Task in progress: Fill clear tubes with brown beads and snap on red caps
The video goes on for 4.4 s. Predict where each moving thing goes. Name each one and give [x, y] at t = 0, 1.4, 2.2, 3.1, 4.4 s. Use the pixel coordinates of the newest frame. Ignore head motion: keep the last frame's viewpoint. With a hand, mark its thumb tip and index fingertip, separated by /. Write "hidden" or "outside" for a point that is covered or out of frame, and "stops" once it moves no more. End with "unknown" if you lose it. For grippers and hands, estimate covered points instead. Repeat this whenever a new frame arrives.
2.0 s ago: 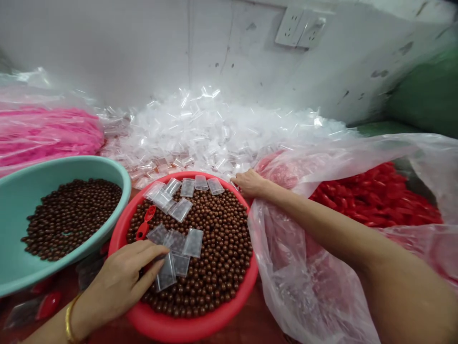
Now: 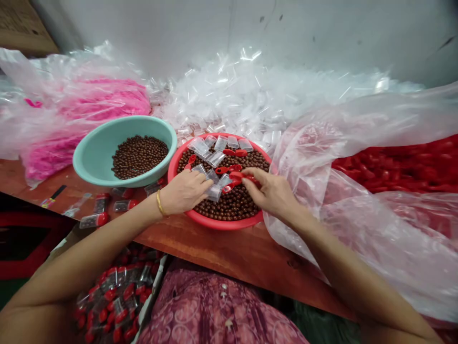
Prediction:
clear plastic tube: [213, 192] hidden [231, 179] [223, 189] [223, 193]
red plastic cap: [243, 178] [250, 175] [261, 172] [239, 173] [238, 180]
left hand: [208, 195]/[210, 189] [213, 198]/[210, 203] [236, 187]/[235, 179] [225, 194]/[227, 191] [225, 192]/[226, 194]
right hand: [244, 179]/[239, 173] [243, 175]/[241, 170] [254, 171]/[252, 167] [232, 183]/[228, 180] [230, 186]/[229, 187]

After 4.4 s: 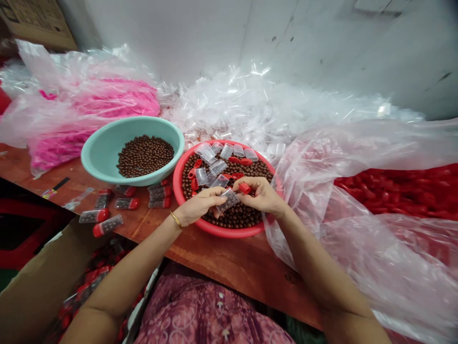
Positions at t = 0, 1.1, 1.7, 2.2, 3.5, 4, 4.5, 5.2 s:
clear plastic tube: [229, 200] [218, 193] [225, 211] [205, 222] hidden hidden hidden hidden
red plastic cap: [244, 188] [225, 186] [233, 208] [214, 217] hidden hidden hidden hidden
clear plastic tube: hidden hidden [206, 195] [206, 195] hidden [237, 183] [223, 193] [224, 192]
red plastic cap: hidden [234, 178] [234, 178] [231, 185] [256, 167] [262, 166] [251, 171] [233, 180]
left hand: [231, 199]/[231, 201] [229, 200]/[224, 194] [228, 218]/[226, 214] [218, 222]/[214, 220] [225, 200]/[223, 205] [241, 189]/[240, 184] [229, 194]/[226, 195] [228, 193]/[227, 195]
right hand: [235, 194]/[234, 194] [233, 197]/[222, 179] [241, 176]/[221, 173] [244, 171]/[221, 161] [255, 174]/[253, 172] [260, 172]/[257, 171] unknown

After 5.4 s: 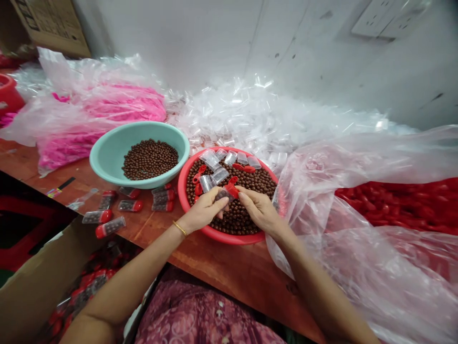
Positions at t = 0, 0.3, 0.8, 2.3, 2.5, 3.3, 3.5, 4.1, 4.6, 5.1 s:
clear plastic tube: hidden hidden hidden [215, 203] [218, 201] [229, 208] [232, 202] [245, 185] [231, 188] [234, 201]
red plastic cap: hidden [232, 180] [232, 180] [234, 184] [255, 183] [260, 190] [262, 190] [263, 190] [261, 187] [244, 188]
left hand: [232, 201]/[230, 199] [232, 210]/[228, 203] [227, 211]/[224, 209] [206, 209]/[191, 216] [225, 203]/[206, 201] [224, 217]/[232, 208] [230, 205]/[225, 207] [242, 191]/[241, 190] [238, 201]/[236, 188] [237, 209]/[236, 205]
right hand: [240, 194]/[228, 191] [236, 200]/[225, 187] [234, 206]/[225, 195] [229, 187]/[232, 183] [256, 176]/[254, 176] [262, 177]/[258, 179] [263, 176]/[259, 179] [268, 173]/[262, 176] [262, 176]/[257, 179] [240, 196]/[237, 196]

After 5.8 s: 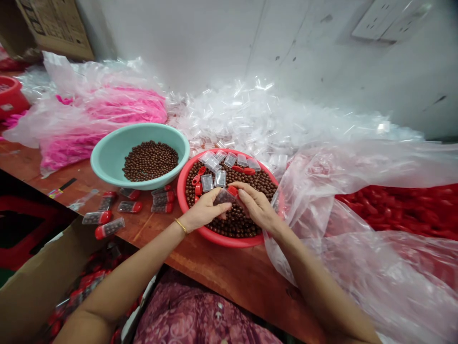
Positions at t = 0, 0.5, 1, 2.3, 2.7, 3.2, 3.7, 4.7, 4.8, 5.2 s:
clear plastic tube: hidden hidden hidden [213, 207] [213, 207] [221, 197] [226, 199] [221, 203] [224, 201] [228, 197]
red plastic cap: [198, 189] [198, 189] [198, 189] [198, 189] [197, 199] [267, 173] [269, 175] [270, 175] [269, 175] [261, 174]
clear plastic tube: hidden hidden hidden [225, 179] [225, 179] [225, 179] [225, 179] [225, 179] [229, 188] [233, 180]
left hand: [235, 205]/[231, 201] [229, 211]/[229, 204] [233, 214]/[228, 210] [176, 216]/[179, 214] [225, 234]/[219, 237] [224, 201]/[214, 200] [227, 202]/[218, 202] [221, 205]/[212, 203] [224, 206]/[216, 205] [231, 199]/[233, 198]
right hand: [240, 191]/[228, 187] [233, 194]/[222, 189] [239, 183]/[229, 193] [233, 193]/[222, 186] [195, 195]/[193, 196] [258, 176]/[257, 176] [260, 179]/[260, 180] [261, 177]/[260, 180] [261, 177]/[261, 179] [254, 180]/[253, 182]

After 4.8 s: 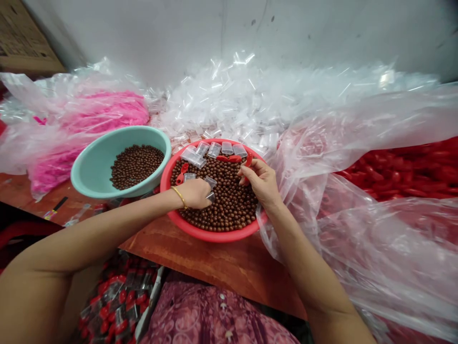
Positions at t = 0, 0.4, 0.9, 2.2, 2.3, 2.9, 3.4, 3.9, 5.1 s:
clear plastic tube: [210, 196] [213, 192] [216, 187] [209, 197] [208, 196] [199, 192] [201, 197] [202, 203] hidden
red plastic cap: [248, 162] [238, 163] [240, 165] [218, 174] [216, 169] [198, 184] [200, 192] [200, 201] hidden
clear plastic tube: [210, 183] [199, 204] stops
left hand: [210, 202]/[203, 202] [219, 192]/[222, 191] [217, 198]/[222, 187] [212, 199]/[215, 200] [212, 200]/[214, 200] [201, 194]/[211, 188] [213, 207]/[209, 197] [213, 213]/[208, 209] [119, 263]/[119, 260]
right hand: [241, 166]/[242, 168] [233, 170]/[235, 172] [236, 169]/[238, 171] [221, 178]/[219, 179] [220, 174]/[221, 175] [207, 192]/[205, 183] [213, 200]/[202, 193] [210, 208]/[203, 209] [229, 163]/[230, 161]

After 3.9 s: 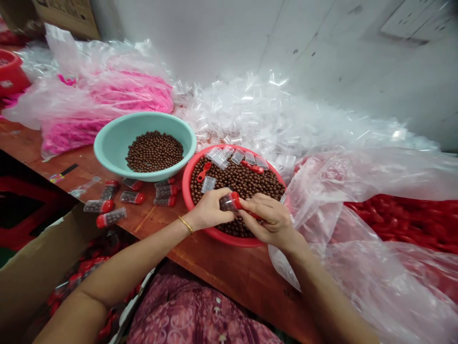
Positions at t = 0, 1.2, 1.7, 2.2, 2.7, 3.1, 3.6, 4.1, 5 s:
clear plastic tube: [208, 184] [208, 184] [217, 182] [229, 180] [242, 178] [235, 190] [235, 193] [236, 198] [228, 193]
red plastic cap: [256, 169] [251, 167] [249, 178] [254, 179] [259, 176] [264, 174] [253, 184] [253, 179] [230, 178]
left hand: [237, 214]/[232, 209] [128, 242]/[128, 239] [221, 187]/[208, 188] [215, 186]/[213, 189] [245, 186]/[245, 181] [241, 199]/[237, 195] [238, 201]/[239, 195] [244, 204]/[240, 198] [235, 200]/[239, 188]
right hand: [243, 210]/[235, 208] [252, 171]/[252, 169] [259, 181]/[250, 181] [263, 180]/[255, 183] unknown

